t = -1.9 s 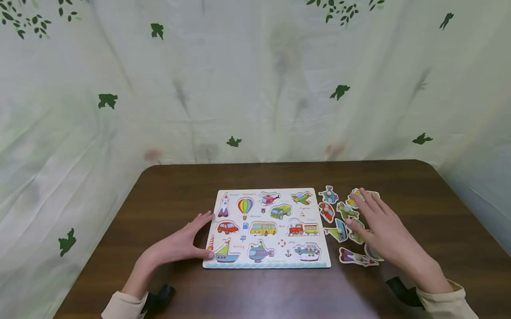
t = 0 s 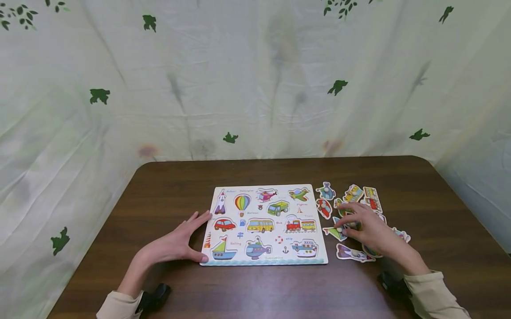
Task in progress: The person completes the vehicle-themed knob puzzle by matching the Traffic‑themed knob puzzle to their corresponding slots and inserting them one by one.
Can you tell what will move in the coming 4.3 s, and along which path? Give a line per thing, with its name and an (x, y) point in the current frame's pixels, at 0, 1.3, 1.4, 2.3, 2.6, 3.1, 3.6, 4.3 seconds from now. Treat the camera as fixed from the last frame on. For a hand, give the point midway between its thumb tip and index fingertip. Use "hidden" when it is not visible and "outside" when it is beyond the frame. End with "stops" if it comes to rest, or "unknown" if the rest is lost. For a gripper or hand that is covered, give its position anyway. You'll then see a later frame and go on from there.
sailboat puzzle piece: (336, 230) (328, 227) (326, 227) (292, 239) (277, 241) (255, 240) (244, 247) (226, 249)
right hand: (331, 231) (323, 227) (321, 229) (287, 239) (273, 241) (251, 241) (239, 246) (224, 246)

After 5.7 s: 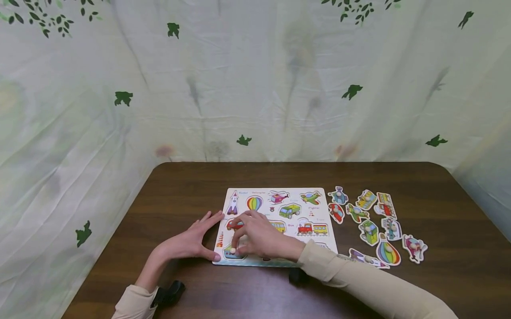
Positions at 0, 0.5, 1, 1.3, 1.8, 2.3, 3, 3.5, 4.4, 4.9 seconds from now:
right hand: (227, 252) (238, 248) (252, 249) (263, 248) (299, 240) (330, 238) (350, 242) (360, 255) stops

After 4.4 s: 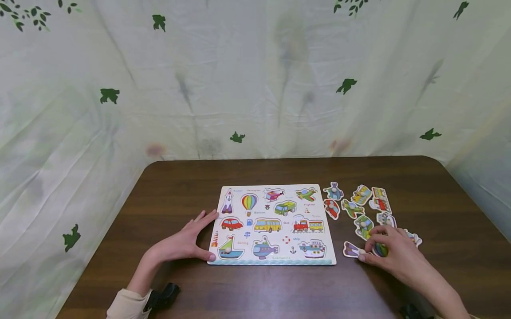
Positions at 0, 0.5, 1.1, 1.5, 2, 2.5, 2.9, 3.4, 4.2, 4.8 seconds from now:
purple and white rocket puzzle piece: (361, 253) (362, 254) (365, 257) (368, 255) (369, 252) (364, 249) (345, 249) (325, 238) (295, 228) (277, 214)
right hand: (354, 255) (353, 254) (355, 256) (357, 254) (359, 252) (355, 250) (336, 250) (315, 238) (285, 229) (268, 216)

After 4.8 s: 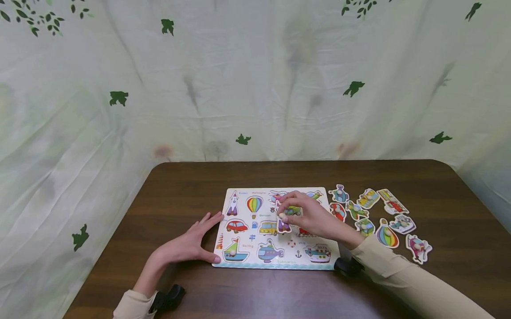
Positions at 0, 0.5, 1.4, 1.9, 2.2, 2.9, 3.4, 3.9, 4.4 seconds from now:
purple and white rocket puzzle piece: (283, 217) (268, 208) (240, 198) (236, 198) (235, 201) (232, 205) stops
right hand: (273, 218) (257, 209) (231, 199) (227, 198) (226, 198) (223, 203) stops

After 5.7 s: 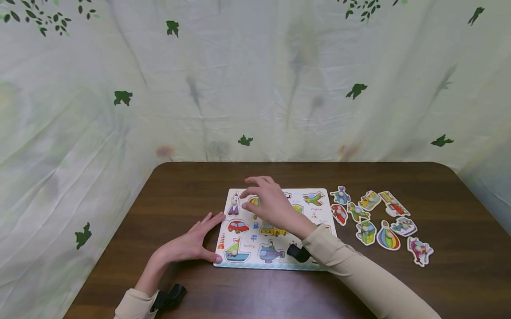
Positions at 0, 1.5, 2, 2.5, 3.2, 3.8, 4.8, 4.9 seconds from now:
right hand: (234, 202) (286, 212) (312, 218) (328, 223) (355, 216) (356, 228) stops

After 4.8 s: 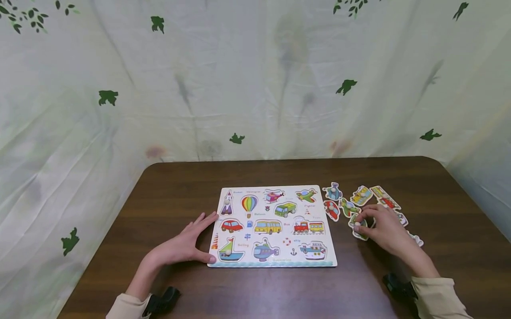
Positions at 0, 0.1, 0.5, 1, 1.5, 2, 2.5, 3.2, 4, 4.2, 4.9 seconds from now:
green truck puzzle piece: (359, 227) (359, 227) (359, 224) (356, 221) (339, 223) (326, 218) (309, 213) (290, 210) (284, 211) stops
right hand: (349, 226) (349, 225) (349, 225) (346, 222) (331, 224) (320, 220) (302, 214) (284, 210) (276, 212) stops

